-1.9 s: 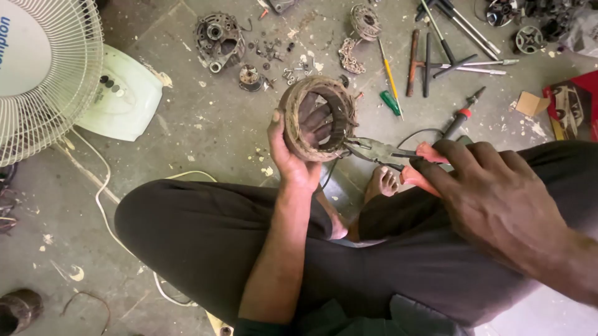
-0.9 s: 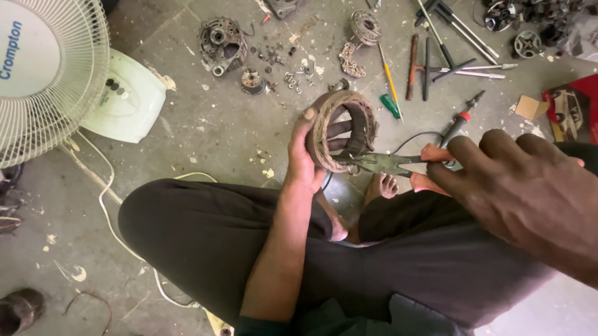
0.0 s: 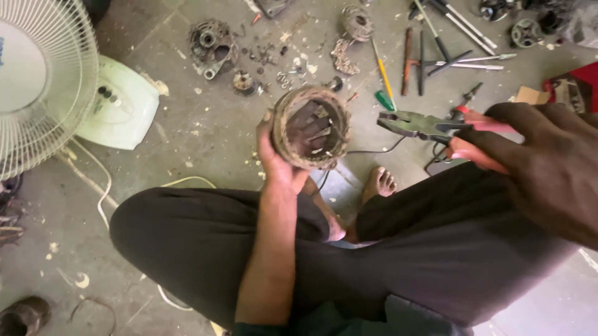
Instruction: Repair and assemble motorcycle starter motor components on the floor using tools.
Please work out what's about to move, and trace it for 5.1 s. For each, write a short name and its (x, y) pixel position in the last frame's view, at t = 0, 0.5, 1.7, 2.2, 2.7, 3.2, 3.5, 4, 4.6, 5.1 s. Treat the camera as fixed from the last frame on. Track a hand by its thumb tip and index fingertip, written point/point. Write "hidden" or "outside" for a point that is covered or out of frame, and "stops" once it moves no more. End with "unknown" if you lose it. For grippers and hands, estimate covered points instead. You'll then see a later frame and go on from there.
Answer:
round stator winding ring: (311, 127) (321, 136) (326, 141) (326, 141) (325, 140) (304, 126) (324, 130) (331, 126) (341, 128) (340, 129)
red-handled pliers: (444, 132) (403, 145) (403, 154) (404, 160) (401, 162) (451, 121) (402, 101) (380, 106) (393, 123) (396, 104)
left hand: (264, 114)/(310, 103) (275, 115)/(319, 105) (284, 117)/(329, 107) (281, 116)/(327, 107) (288, 109)/(334, 111) (254, 109)/(312, 95) (278, 106)/(325, 99) (284, 109)/(332, 96) (293, 110)/(340, 96) (295, 111)/(338, 98)
right hand: (483, 155)/(464, 133) (440, 169)/(420, 131) (438, 183)/(417, 139) (445, 187)/(416, 144) (449, 188)/(412, 151) (469, 163)/(465, 129) (393, 155)/(393, 112) (364, 137)/(391, 100) (365, 165)/(397, 114) (364, 151)/(390, 111)

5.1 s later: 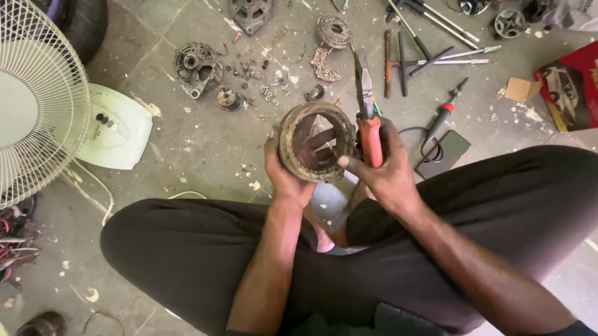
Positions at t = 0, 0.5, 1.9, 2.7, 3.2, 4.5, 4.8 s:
round stator winding ring: (318, 142) (305, 143) (301, 145) (294, 149) (244, 133) (218, 146) (214, 151)
red-handled pliers: (367, 114) (363, 125) (356, 129) (357, 126) (394, 100) (361, 127) (360, 129)
left hand: (271, 129)/(313, 112) (265, 132)/(311, 108) (261, 135)/(306, 116) (262, 135)/(297, 116) (233, 130)/(242, 120) (207, 150)/(220, 144) (200, 153)/(220, 147)
right hand: (341, 162)/(363, 121) (331, 179)/(368, 123) (336, 176)/(355, 127) (335, 177)/(358, 127) (368, 124)/(378, 106) (346, 154)/(350, 131) (343, 153)/(347, 131)

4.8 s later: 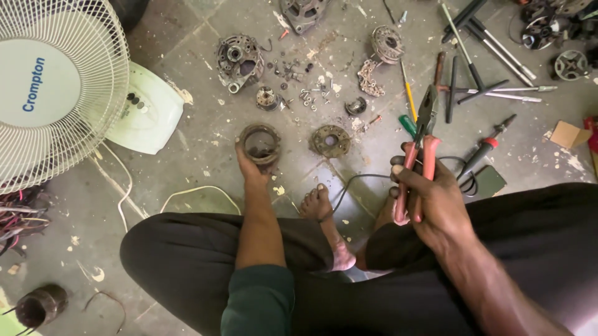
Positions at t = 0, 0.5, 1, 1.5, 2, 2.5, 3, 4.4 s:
red-handled pliers: (420, 149) (433, 146) (447, 149) (449, 146) (453, 159) (431, 175) (423, 177) (397, 179)
left hand: (235, 139)/(254, 135) (240, 135)/(251, 139) (232, 139)/(242, 131) (229, 143)/(243, 150) (234, 65)/(224, 45) (291, 131)/(287, 103) (246, 115)/(246, 93) (216, 121)/(219, 102)
right hand: (398, 171)/(404, 148) (415, 164)/(417, 145) (428, 166)/(429, 148) (430, 166)/(427, 151) (441, 175)/(431, 159) (429, 176)/(417, 174) (420, 182)/(419, 170) (392, 202)/(398, 179)

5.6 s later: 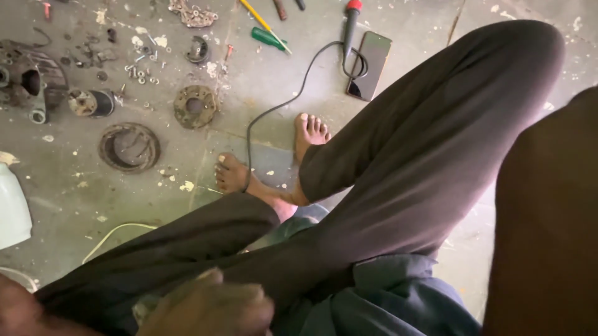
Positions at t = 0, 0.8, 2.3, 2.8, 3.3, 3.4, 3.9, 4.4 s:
red-handled pliers: hidden (257, 53) (266, 75) stops
left hand: outside (72, 137)/(59, 105) (87, 49)/(93, 46) (128, 36)/outside (147, 120)/(130, 97) (131, 119)/(113, 97) (56, 131)/(33, 106) (20, 137)/outside
right hand: outside/(166, 330) (261, 72)/(261, 45) outside (156, 10)/(122, 19) (251, 127)/(228, 98) (255, 125)/(231, 93) (261, 154)/(237, 131) (270, 154)/(241, 132)

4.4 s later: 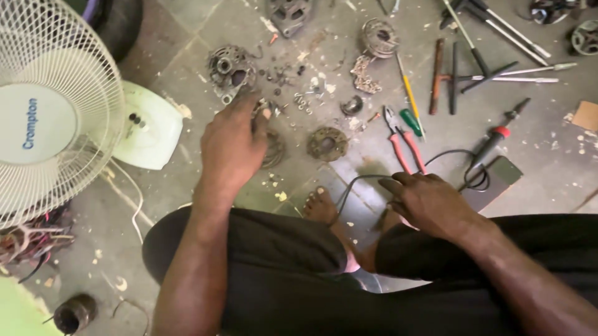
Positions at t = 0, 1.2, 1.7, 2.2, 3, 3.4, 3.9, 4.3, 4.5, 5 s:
black plug with soldering iron cord: hidden (216, 314) (216, 314) (207, 304) (208, 305) (212, 309) (191, 314) (190, 199) (152, 198) (152, 198)
white fan power cord: (136, 219) (136, 219) (136, 219) (136, 219) (136, 219) (136, 219) (136, 219) (136, 219) (136, 219) (118, 295)
left hand: (264, 113)/(256, 93) (97, 220)/(87, 197) (204, 309)/(199, 310) (230, 301)/(206, 298) (217, 300)/(212, 303) (219, 301)/(219, 307) (210, 297)/(203, 296) (199, 196)/(193, 188) (170, 217)/(160, 205) (174, 309)/(168, 319)
right hand: (393, 209)/(378, 179) (400, 189)/(392, 171) (311, 175)/(308, 179) (313, 174)/(310, 178) (319, 174)/(313, 179) (348, 183)/(347, 183) (394, 184)/(395, 165) (405, 191)/(407, 172) (424, 192)/(425, 174) (332, 183)/(325, 187)

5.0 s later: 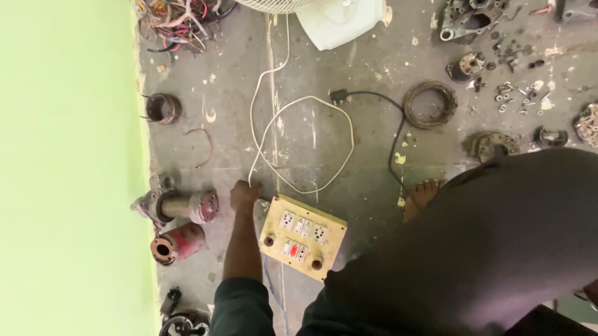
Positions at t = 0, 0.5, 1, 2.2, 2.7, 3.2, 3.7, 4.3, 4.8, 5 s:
white fan power cord: (261, 147) (257, 138) (274, 149) (275, 157) (274, 159) (274, 162) (392, 98) stops
left hand: (256, 181)/(247, 184) (260, 188)/(258, 186) (284, 214)/(280, 211) (284, 213)/(282, 211) (288, 218)/(281, 214) (295, 218)/(277, 215) (283, 191)/(258, 182) outside (502, 182)/(517, 161) (513, 177)/(536, 155)
right hand: (460, 202)/(448, 200) (438, 177)/(433, 180) (444, 179)/(441, 175) (440, 181)/(431, 176) (556, 254)/(557, 246) (550, 251)/(561, 239) (583, 272)/outside outside outside outside

